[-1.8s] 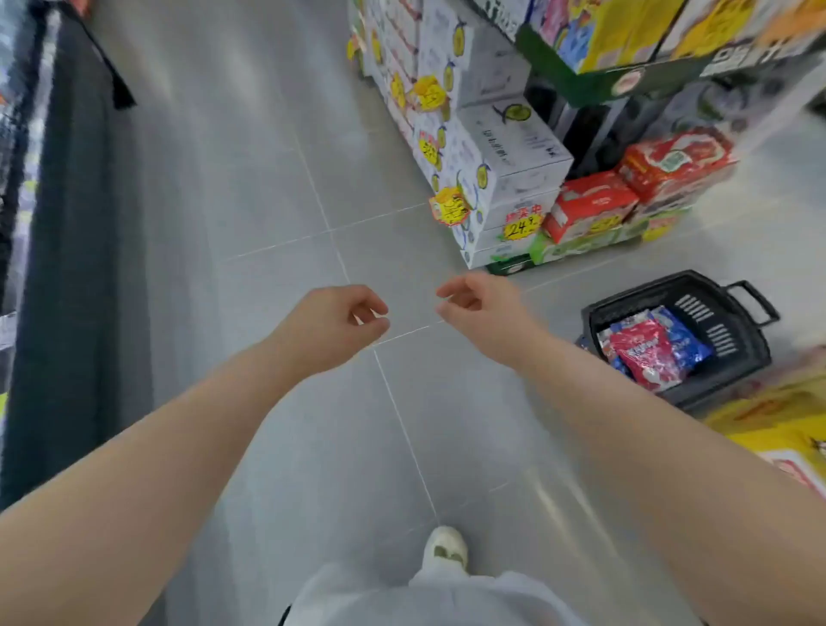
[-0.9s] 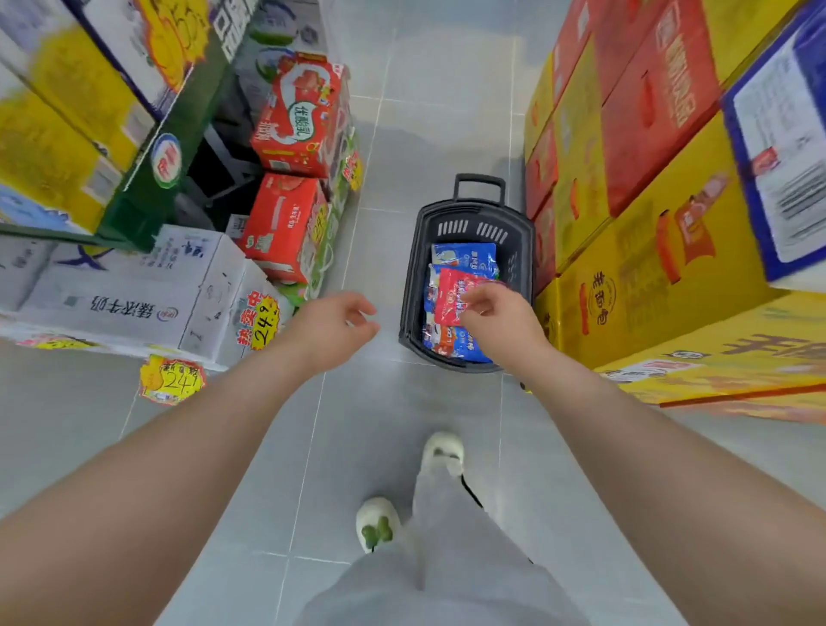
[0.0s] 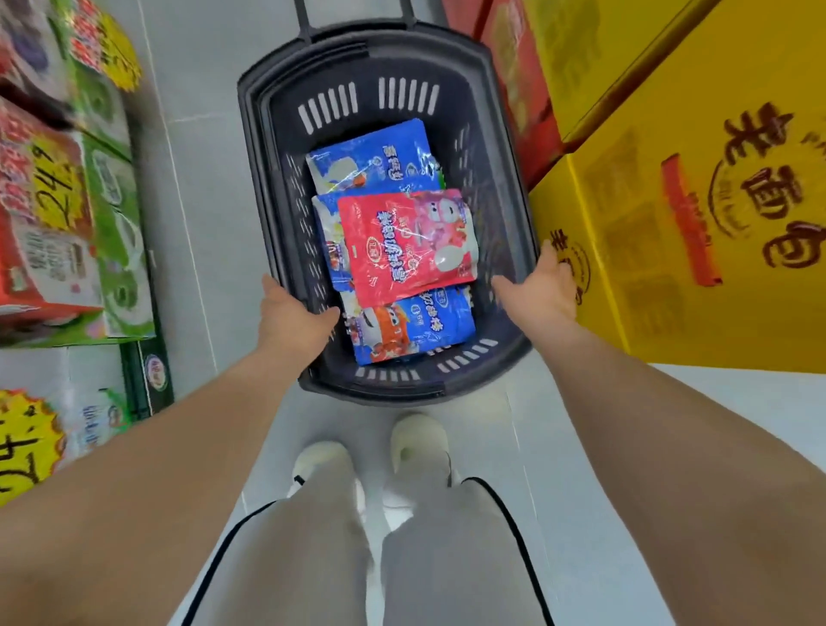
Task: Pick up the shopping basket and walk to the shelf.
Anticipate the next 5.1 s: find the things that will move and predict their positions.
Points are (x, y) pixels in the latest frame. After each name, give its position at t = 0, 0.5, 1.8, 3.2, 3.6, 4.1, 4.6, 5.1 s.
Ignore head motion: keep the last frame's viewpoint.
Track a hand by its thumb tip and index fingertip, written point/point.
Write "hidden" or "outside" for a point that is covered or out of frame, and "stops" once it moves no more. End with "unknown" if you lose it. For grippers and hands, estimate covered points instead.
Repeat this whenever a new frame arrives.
black shopping basket: (390, 213) (386, 247) outside outside outside outside outside outside
left hand: (335, 306)/(281, 281) (274, 300)/(251, 298) unknown
right hand: (495, 274)/(553, 241) (492, 280)/(527, 276) unknown

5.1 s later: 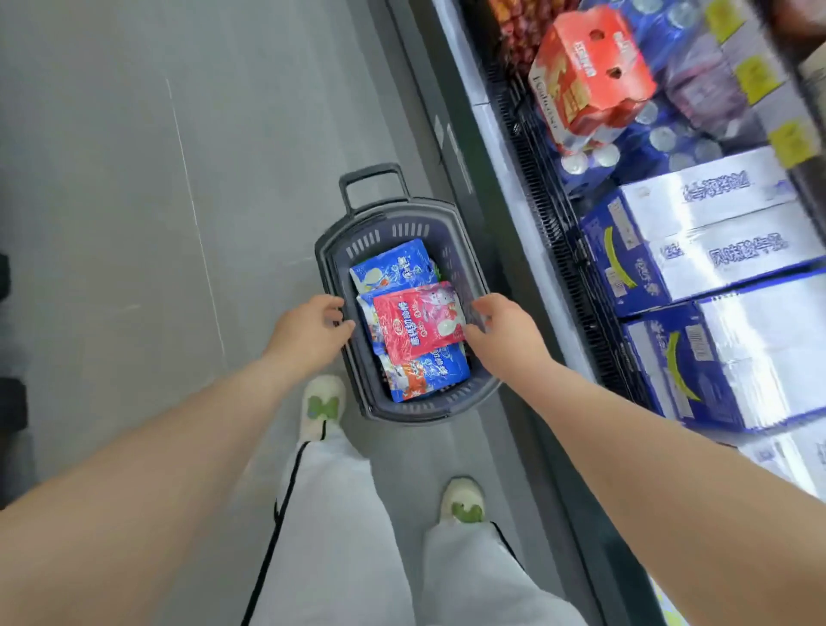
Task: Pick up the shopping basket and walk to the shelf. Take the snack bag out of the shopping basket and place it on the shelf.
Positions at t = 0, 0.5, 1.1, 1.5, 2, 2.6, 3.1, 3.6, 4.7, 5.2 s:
pink snack bag: (418, 320) (418, 320) (418, 320) (426, 354) (424, 362) (538, 344) outside outside outside outside
blue snack bag: (372, 323) (372, 323) (372, 323) (398, 306) (411, 304) (439, 248) (710, 501) outside outside outside
left hand: (351, 321)/(340, 302) (359, 251)/(361, 237) (388, 279)/(389, 270) (401, 293)/(392, 278) (401, 302)/(396, 286) (421, 217)/(417, 213) (756, 578)/(744, 547) outside outside outside
right hand: (467, 324)/(474, 300) (441, 311)/(449, 294) (413, 329)/(418, 278) (426, 345)/(431, 328) (444, 349)/(444, 348) (530, 357)/(536, 354) outside unknown

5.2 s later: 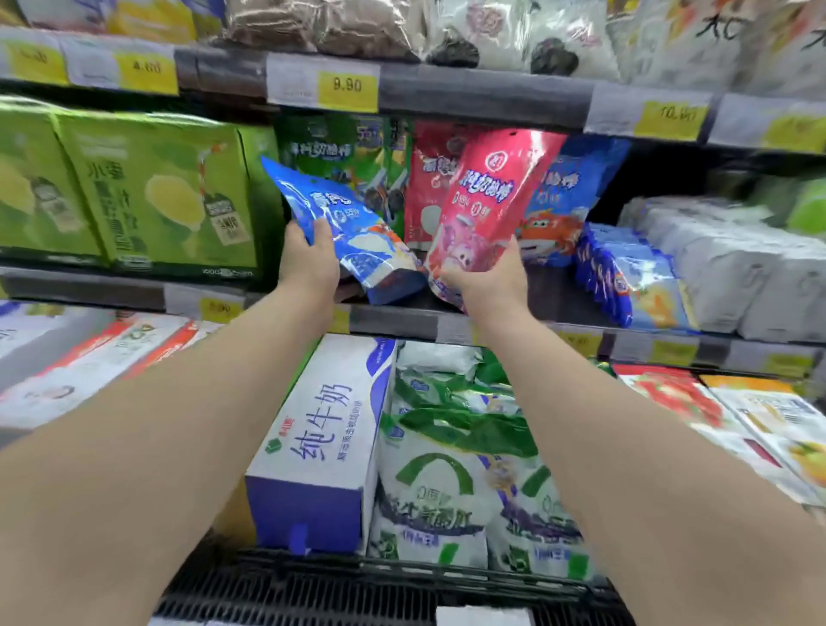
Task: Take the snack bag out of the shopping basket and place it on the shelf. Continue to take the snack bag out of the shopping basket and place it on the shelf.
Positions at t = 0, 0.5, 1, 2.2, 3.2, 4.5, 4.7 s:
pink snack bag: (488, 213) (495, 215) (499, 210) (454, 189) (440, 224) stops
blue snack bag: (346, 235) (360, 210) (361, 198) (339, 183) (335, 206) stops
left hand: (321, 219)/(324, 216) (393, 240)/(339, 201) (354, 254)/(290, 176) (365, 249)/(362, 217) unknown
right hand: (443, 266)/(477, 239) (480, 278)/(496, 252) (497, 266)/(549, 239) (409, 259)/(422, 250) outside unknown

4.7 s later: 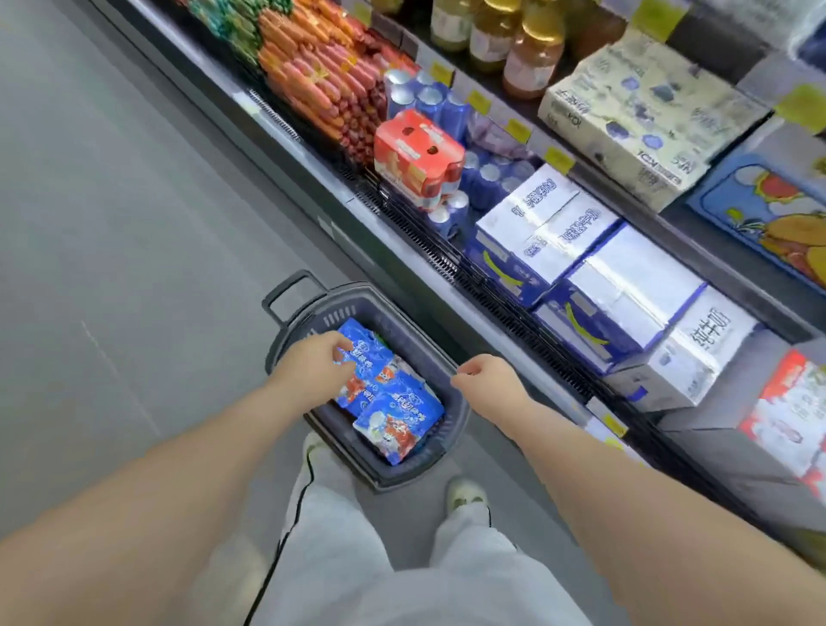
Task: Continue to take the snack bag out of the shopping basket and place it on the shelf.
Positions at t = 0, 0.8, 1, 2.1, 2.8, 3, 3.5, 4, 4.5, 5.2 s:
blue snack bag: (360, 351) (355, 362) (351, 362) (356, 354) (539, 423) (653, 549) outside outside outside outside
blue snack bag: (399, 416) (393, 413) (396, 418) (417, 397) (684, 607) outside outside outside outside outside
left hand: (350, 360)/(349, 347) (348, 372)/(338, 351) (352, 371)/(332, 345) (342, 357)/(340, 352) (518, 441)/(531, 427) (647, 608)/(652, 577) outside outside outside outside
right hand: (457, 376)/(457, 373) (395, 414)/(396, 419) (391, 416)/(391, 420) (409, 398)/(419, 397) (654, 606)/(677, 617) outside outside outside outside outside

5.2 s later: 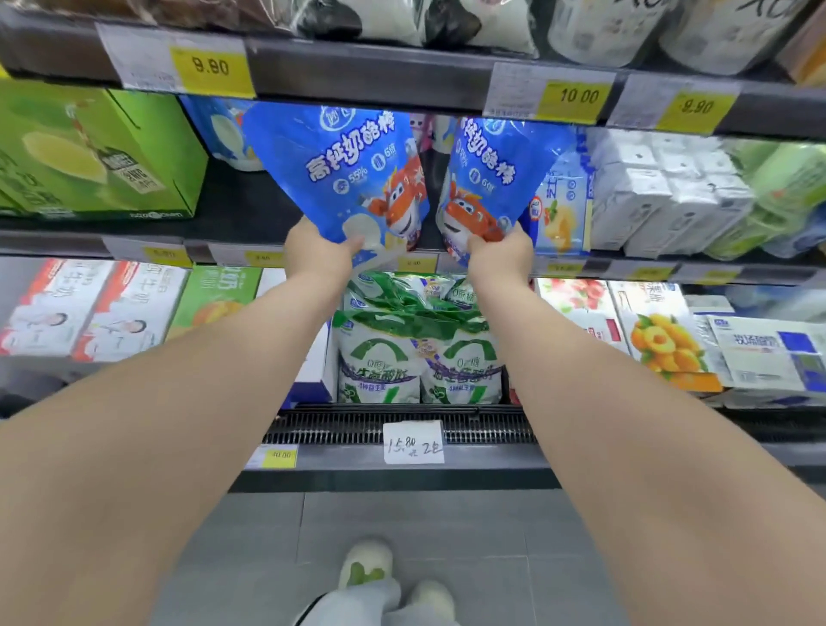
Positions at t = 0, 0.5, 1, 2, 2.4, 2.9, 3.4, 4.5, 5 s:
blue snack bag: (351, 181) (374, 154) (358, 138) (366, 148) stops
blue snack bag: (497, 181) (487, 159) (474, 141) (476, 150) stops
left hand: (360, 237)/(345, 216) (399, 196)/(303, 150) (394, 184)/(330, 113) (384, 325)/(362, 282) outside unknown
right hand: (473, 234)/(478, 224) (480, 200)/(488, 176) (440, 203)/(446, 128) (417, 338)/(427, 300) outside/(354, 613) unknown

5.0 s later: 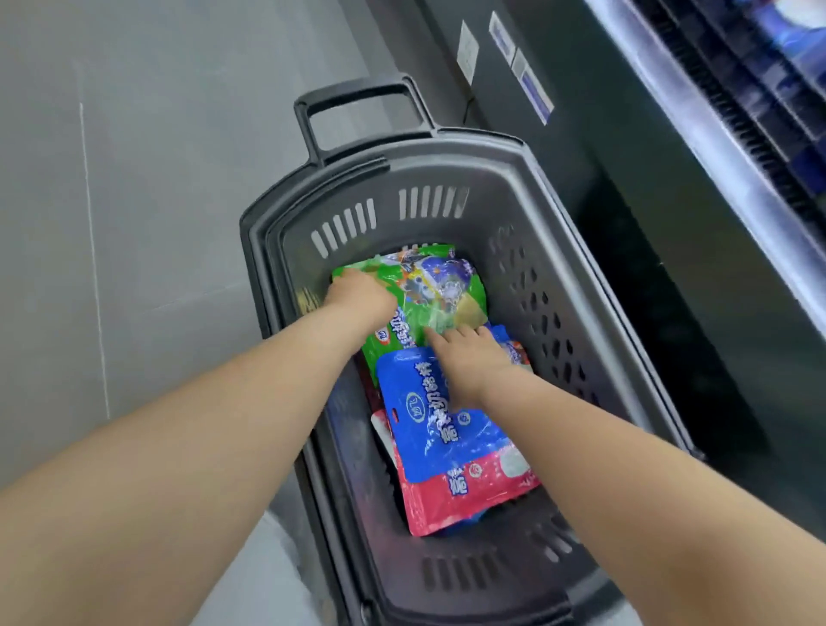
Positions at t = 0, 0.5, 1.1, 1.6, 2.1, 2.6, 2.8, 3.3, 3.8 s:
blue snack bag: (445, 407) (467, 431) (479, 346) (763, 235) hidden hidden hidden hidden hidden
green snack bag: (410, 299) (406, 305) (409, 246) (407, 222) hidden hidden hidden hidden hidden
right hand: (453, 411)/(430, 325) (474, 411)/(467, 378) (497, 360)/(505, 339) (729, 279)/(754, 267) unknown

